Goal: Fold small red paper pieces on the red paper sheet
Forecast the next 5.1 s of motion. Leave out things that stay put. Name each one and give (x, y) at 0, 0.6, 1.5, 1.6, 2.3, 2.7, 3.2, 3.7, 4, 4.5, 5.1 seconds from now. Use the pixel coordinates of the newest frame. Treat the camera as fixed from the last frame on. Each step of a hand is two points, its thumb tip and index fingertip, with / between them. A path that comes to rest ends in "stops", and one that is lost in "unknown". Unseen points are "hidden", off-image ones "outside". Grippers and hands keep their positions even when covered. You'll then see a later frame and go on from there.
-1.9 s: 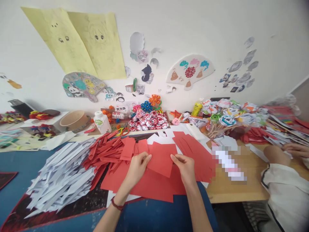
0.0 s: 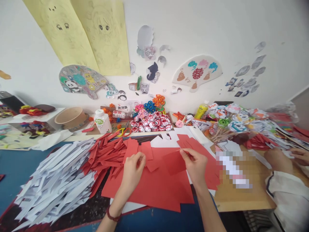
small red paper piece: (174, 162) (159, 177) (157, 162) (159, 160) (164, 164) (161, 158) (165, 170) (163, 175) (162, 177) (162, 175) (157, 174)
left hand: (146, 158)/(148, 161) (155, 160)/(156, 166) (145, 155)/(149, 149) (145, 158)/(151, 148) (146, 161)/(157, 153) (151, 158)/(150, 167) (152, 156)/(151, 143) (161, 160)/(162, 163) (162, 159)/(163, 164) (157, 159)/(157, 161) (148, 163)/(144, 171)
right hand: (179, 150)/(177, 152) (163, 162)/(160, 166) (166, 158)/(167, 163) (167, 155)/(168, 161) (171, 156)/(177, 163) (171, 157)/(171, 156) (166, 157)/(166, 162) (165, 161)/(167, 169) (165, 160)/(169, 169) (167, 157)/(166, 163) (166, 152)/(167, 156)

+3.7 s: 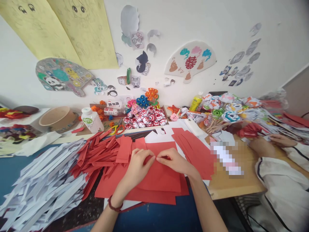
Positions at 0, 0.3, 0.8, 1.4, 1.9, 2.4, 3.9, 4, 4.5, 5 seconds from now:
small red paper piece: (156, 173) (154, 175) (155, 173) (151, 171) (151, 171) (145, 171) (152, 143) (153, 143) (148, 149) (148, 149)
left hand: (154, 157)/(155, 160) (154, 157)/(156, 161) (150, 157)/(150, 158) (142, 160)/(138, 169) (148, 171)/(140, 182) (141, 173)/(134, 184) (154, 149)/(150, 135) (154, 149)/(151, 136) (147, 145)/(146, 143) (146, 146)/(145, 143)
right hand: (158, 158)/(160, 166) (157, 157)/(162, 166) (160, 154)/(159, 160) (160, 148)/(161, 152) (161, 149)/(163, 156) (161, 147)/(162, 154) (153, 143)/(153, 149) (153, 142)/(154, 149) (153, 145)/(152, 147) (153, 145)/(153, 149)

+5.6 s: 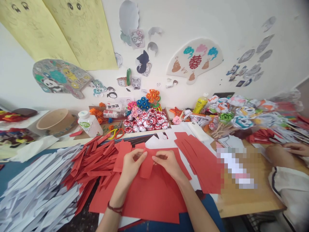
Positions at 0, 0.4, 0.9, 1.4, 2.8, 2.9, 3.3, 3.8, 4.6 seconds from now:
small red paper piece: (147, 163) (148, 168) (148, 168) (147, 166) (158, 171) (158, 166) (156, 162) (154, 174) (141, 157)
left hand: (147, 153)/(147, 154) (145, 151)/(144, 157) (145, 158)/(144, 163) (142, 162)/(142, 164) (148, 167)/(148, 171) (143, 169)/(144, 173) (146, 158)/(146, 156) (147, 160)/(148, 164) (128, 154)/(128, 153)
right hand: (153, 157)/(154, 162) (152, 160)/(153, 165) (153, 160)/(154, 165) (154, 159)/(155, 163) (158, 153)/(158, 158) (164, 149)/(165, 154) (161, 149)/(163, 155) (154, 163)/(151, 166) (153, 160)/(152, 162)

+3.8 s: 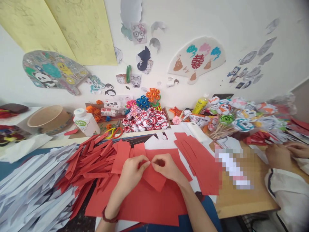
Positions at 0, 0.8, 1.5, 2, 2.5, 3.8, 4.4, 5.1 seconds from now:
small red paper piece: (154, 177) (142, 158) (153, 165) (152, 176) (153, 187) (151, 183) (152, 169) (152, 164)
left hand: (148, 162)/(148, 166) (128, 156)/(127, 154) (144, 165)/(146, 157) unknown
right hand: (154, 165)/(151, 168) (154, 161)/(153, 164) (157, 161)/(161, 166) (156, 161)/(154, 160) (153, 166)/(152, 170) (155, 162)/(153, 165) (161, 154)/(162, 162) (163, 151)/(164, 160)

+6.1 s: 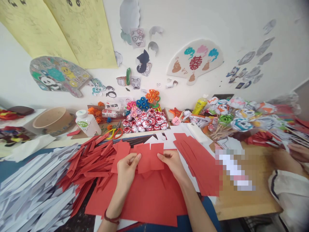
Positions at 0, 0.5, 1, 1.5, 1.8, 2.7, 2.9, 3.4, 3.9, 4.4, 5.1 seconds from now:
small red paper piece: (147, 158) (140, 156) (146, 161) (146, 167) (137, 167) (119, 157) stops
small red paper piece: (183, 169) (183, 169) (183, 169) (183, 169) (183, 169) (173, 181) (169, 170) (153, 148) (153, 152) (149, 156) (147, 164)
left hand: (141, 155)/(142, 159) (137, 154)/(136, 161) (143, 157)/(144, 157) (144, 165)/(141, 170) (132, 168)/(127, 176) (164, 168)/(162, 166) (159, 163)/(158, 160) (145, 153)/(152, 143) (149, 152)/(149, 144) (148, 152)/(148, 151) (145, 150)/(145, 155)
right hand: (159, 154)/(157, 158) (162, 151)/(159, 155) (157, 154)/(157, 164) (151, 170)/(153, 174) (163, 164)/(160, 164) (172, 169)/(176, 160) (175, 165)/(181, 153) (157, 148)/(155, 150) (158, 149)/(156, 156) (155, 153)/(154, 161) (152, 158)/(151, 165)

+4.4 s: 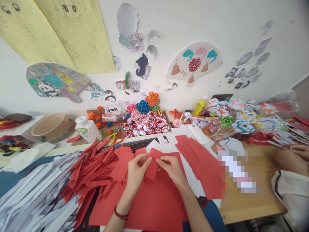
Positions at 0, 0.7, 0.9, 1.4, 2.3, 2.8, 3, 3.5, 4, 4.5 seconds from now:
small red paper piece: (153, 164) (151, 172) (151, 174) (154, 170) (158, 160) (158, 167) (158, 169) (161, 180) (171, 170) (157, 166)
left hand: (151, 158)/(151, 156) (147, 156)/(147, 161) (146, 156)/(146, 162) (150, 159)/(147, 168) (149, 160)/(150, 165) (152, 162)/(154, 163) (155, 165)/(157, 165) (157, 167)/(158, 172) (153, 168)/(154, 172) (148, 156)/(148, 159)
right hand: (158, 159)/(158, 167) (155, 164)/(155, 172) (154, 166)/(154, 174) (157, 162)/(161, 171) (164, 155)/(164, 163) (162, 158)/(161, 159) (160, 160)/(159, 161) (162, 162)/(159, 165) (182, 152)/(182, 153) (163, 157)/(163, 158)

